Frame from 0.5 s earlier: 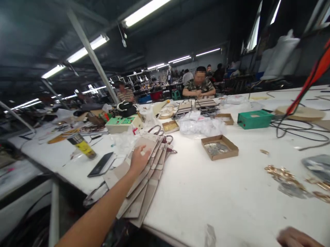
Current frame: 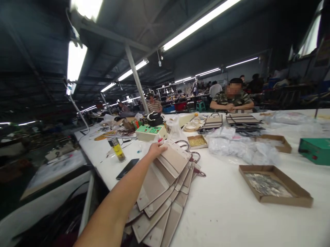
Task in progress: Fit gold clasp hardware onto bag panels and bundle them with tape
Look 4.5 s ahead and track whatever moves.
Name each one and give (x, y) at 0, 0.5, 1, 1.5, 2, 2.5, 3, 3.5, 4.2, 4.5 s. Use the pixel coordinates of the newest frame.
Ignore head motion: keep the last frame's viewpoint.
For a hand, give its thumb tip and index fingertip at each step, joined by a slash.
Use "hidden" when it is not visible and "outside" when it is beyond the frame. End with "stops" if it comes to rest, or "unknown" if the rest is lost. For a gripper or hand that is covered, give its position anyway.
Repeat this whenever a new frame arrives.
beige and burgundy bag panel: (161, 168) outside hidden outside outside outside outside outside outside outside

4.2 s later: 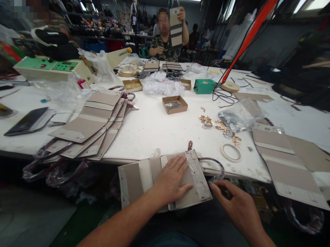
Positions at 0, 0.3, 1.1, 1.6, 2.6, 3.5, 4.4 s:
beige and burgundy bag panel: (157, 180) (158, 182) (157, 174) (156, 174) (158, 178) stops
slim metal hand tool: (224, 190) (198, 165) (197, 165) (217, 143) (214, 141) (195, 149) (199, 155)
rectangular silver backing plate: hidden hidden hidden hidden (202, 143) (188, 155) (189, 154)
left hand: (192, 188)/(190, 163) (192, 187)/(189, 160) (190, 178)/(189, 155) (188, 176)/(188, 155) (192, 181)/(188, 156) stops
right hand: (209, 184)/(210, 185) (195, 162)/(192, 154) (195, 162)/(191, 152) (213, 143)/(211, 141) (209, 145)/(205, 145) (196, 155)/(193, 159) (194, 157)/(192, 156)

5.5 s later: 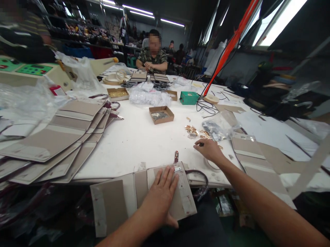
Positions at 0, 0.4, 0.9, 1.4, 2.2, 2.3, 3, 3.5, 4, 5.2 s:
slim metal hand tool: (201, 144) (193, 132) (195, 134) (195, 171) (194, 185) (194, 185) (195, 188) (196, 189) hidden (194, 183)
left hand: (178, 228)/(178, 177) (182, 227)/(178, 176) (184, 227)/(179, 177) (178, 187)/(180, 176) (180, 183)/(180, 178) (180, 183)/(181, 178) (180, 183)/(181, 178) (181, 184)/(181, 178) (179, 183)/(181, 178) (182, 188)/(182, 177)
right hand: (196, 147)/(196, 146) (190, 135)/(191, 135) (196, 134)/(197, 134) (192, 169)/(191, 168) (188, 186)/(184, 187) (186, 185)/(185, 187) (187, 190)/(186, 185) (189, 189)/(186, 184) unknown

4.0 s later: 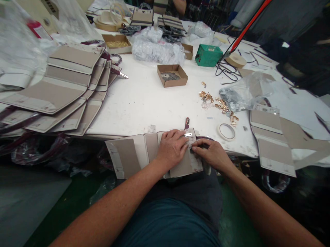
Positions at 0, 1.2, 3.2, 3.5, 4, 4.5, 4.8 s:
slim metal hand tool: hidden (202, 146) (193, 130) (193, 126) (201, 127) (213, 137) (213, 140)

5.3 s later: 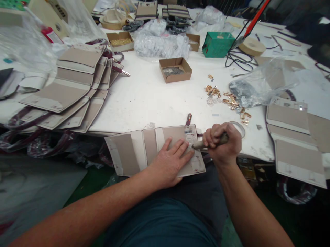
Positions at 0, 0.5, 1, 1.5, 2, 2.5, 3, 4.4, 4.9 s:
beige and burgundy bag panel: (151, 151) (151, 152) (150, 151) (151, 153) (150, 152) (151, 149) (152, 149) (74, 215) hidden
slim metal hand tool: (210, 141) (210, 139) (196, 145) (189, 145) (207, 147) (211, 146) hidden hidden hidden
left hand: (183, 178)/(194, 152) (182, 178)/(193, 153) (180, 178)/(192, 153) (180, 178)/(191, 153) (181, 178)/(190, 153) (181, 177)/(190, 153) (181, 176)/(188, 150) (172, 193)/(192, 168) unknown
right hand: (228, 126)/(218, 139) (236, 120)/(225, 132) (199, 127)/(197, 143) (178, 132)/(184, 148) (219, 127)/(212, 142) (237, 131)/(225, 143) unknown

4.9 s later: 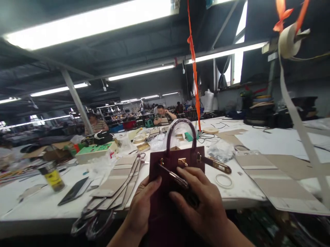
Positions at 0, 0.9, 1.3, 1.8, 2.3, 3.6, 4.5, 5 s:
beige and burgundy bag panel: (173, 202) (211, 208) (203, 216) (203, 212) (203, 209) (208, 210) (206, 212) (203, 211)
slim metal hand tool: hidden hidden hidden (191, 179) (191, 179) (193, 178) (183, 179) (189, 179)
rectangular silver backing plate: hidden (173, 216) (180, 235) (185, 236) (190, 224) stops
square metal clasp washer: hidden (183, 204) (187, 221) (191, 217) (193, 209) (190, 208) stops
left hand: (161, 178)/(165, 168) (154, 190)/(157, 187) (177, 210)/(183, 208) (182, 205)/(186, 205) (184, 198)/(186, 201) (191, 193)/(193, 188) stops
right hand: (176, 193)/(177, 170) (188, 185)/(186, 186) (185, 195)/(186, 198) (187, 171)/(191, 178) (194, 168)/(196, 177) (198, 167)/(199, 175) (183, 169)/(186, 178) (185, 180)/(188, 183)

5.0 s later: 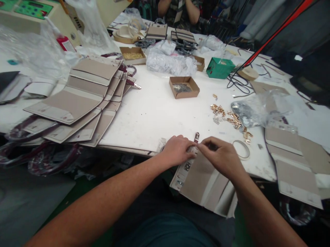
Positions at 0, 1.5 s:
slim metal hand tool: (210, 146) (226, 131)
right hand: (201, 144)/(203, 150) (223, 133)/(221, 132)

